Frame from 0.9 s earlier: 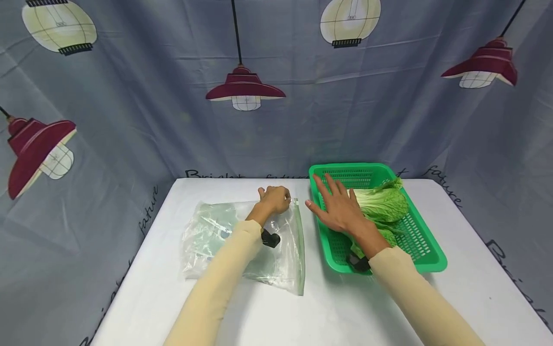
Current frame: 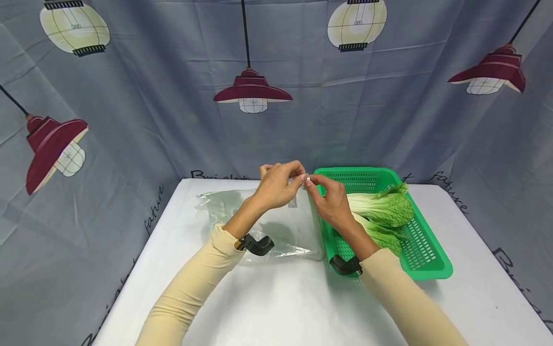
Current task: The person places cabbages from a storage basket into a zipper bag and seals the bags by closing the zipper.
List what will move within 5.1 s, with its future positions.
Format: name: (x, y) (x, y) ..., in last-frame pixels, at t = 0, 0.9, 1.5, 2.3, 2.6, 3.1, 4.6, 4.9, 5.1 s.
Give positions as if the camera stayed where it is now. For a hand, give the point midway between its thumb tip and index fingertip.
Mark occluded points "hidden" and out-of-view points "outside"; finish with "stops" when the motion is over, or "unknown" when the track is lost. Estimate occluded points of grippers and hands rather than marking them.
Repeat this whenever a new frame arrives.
clear plastic zipper bag: (264, 223) (274, 224) (265, 232) (256, 235) (257, 236) (255, 235) (260, 230) stops
left hand: (310, 178) (303, 173) (296, 190) (296, 198) (288, 204) (291, 228) (286, 209) stops
right hand: (310, 181) (312, 201) (311, 203) (273, 246) (269, 260) (280, 251) (355, 225) (366, 231) (367, 233)

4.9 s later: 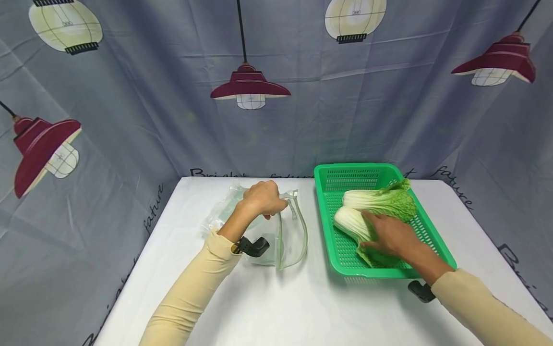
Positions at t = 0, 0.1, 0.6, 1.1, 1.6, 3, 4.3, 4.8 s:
clear plastic zipper bag: (258, 229) (258, 229) (258, 229) (257, 228) (256, 229) (252, 211) (278, 208) (280, 194)
napa cabbage: (370, 235) (369, 235) (366, 226) (347, 218) (318, 246) (269, 250) (287, 232) (280, 200)
left hand: (284, 207) (283, 207) (282, 207) (281, 207) (282, 206) (291, 217) (264, 193) (247, 159)
right hand: (367, 229) (369, 231) (372, 218) (355, 212) (319, 235) (285, 238) (309, 217) (321, 186)

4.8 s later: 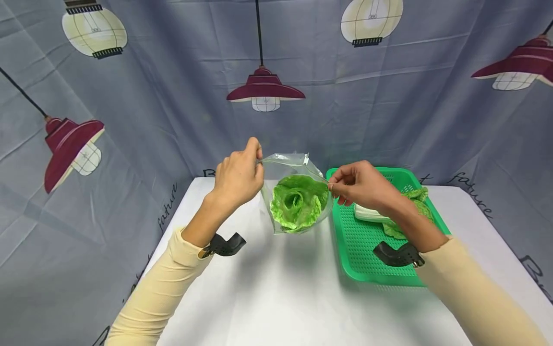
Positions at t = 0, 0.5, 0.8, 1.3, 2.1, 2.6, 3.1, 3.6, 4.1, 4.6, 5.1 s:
clear plastic zipper bag: (294, 196) (295, 197) (296, 206) (310, 229) (313, 231) (312, 231) (309, 231) (306, 229) (303, 229) (312, 213) (315, 208)
napa cabbage: (296, 203) (291, 203) (280, 223) (285, 246) (288, 247) (287, 245) (288, 245) (283, 244) (279, 245) (288, 238) (307, 239)
napa cabbage: (391, 212) (391, 212) (391, 212) (391, 212) (401, 214) (406, 177) (381, 188) (347, 203) (336, 213) (338, 207) (323, 219)
left hand: (262, 161) (263, 152) (284, 150) (328, 160) (333, 165) (329, 164) (328, 168) (325, 165) (315, 163) (291, 152) (287, 163)
right hand: (335, 190) (342, 176) (347, 177) (381, 189) (389, 207) (397, 176) (363, 185) (345, 202) (365, 189) (376, 186) (379, 160)

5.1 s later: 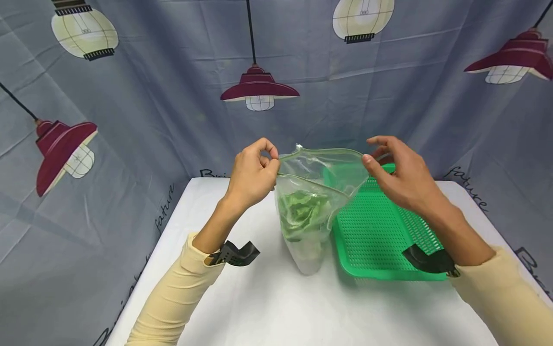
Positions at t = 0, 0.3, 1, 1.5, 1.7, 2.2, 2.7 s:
clear plastic zipper bag: (309, 206) (307, 205) (309, 211) (310, 219) (310, 219) (314, 221) (313, 223)
napa cabbage: (302, 236) (301, 236) (306, 243) (293, 248) stops
napa cabbage: (303, 215) (299, 218) (301, 223) (317, 235) (318, 232) (316, 235) (313, 235)
left hand: (280, 161) (285, 170) (282, 164) (249, 171) (252, 171) (262, 174) (262, 175)
right hand: (372, 156) (344, 195) (355, 206) (375, 176) (363, 173) (269, 172) (269, 176)

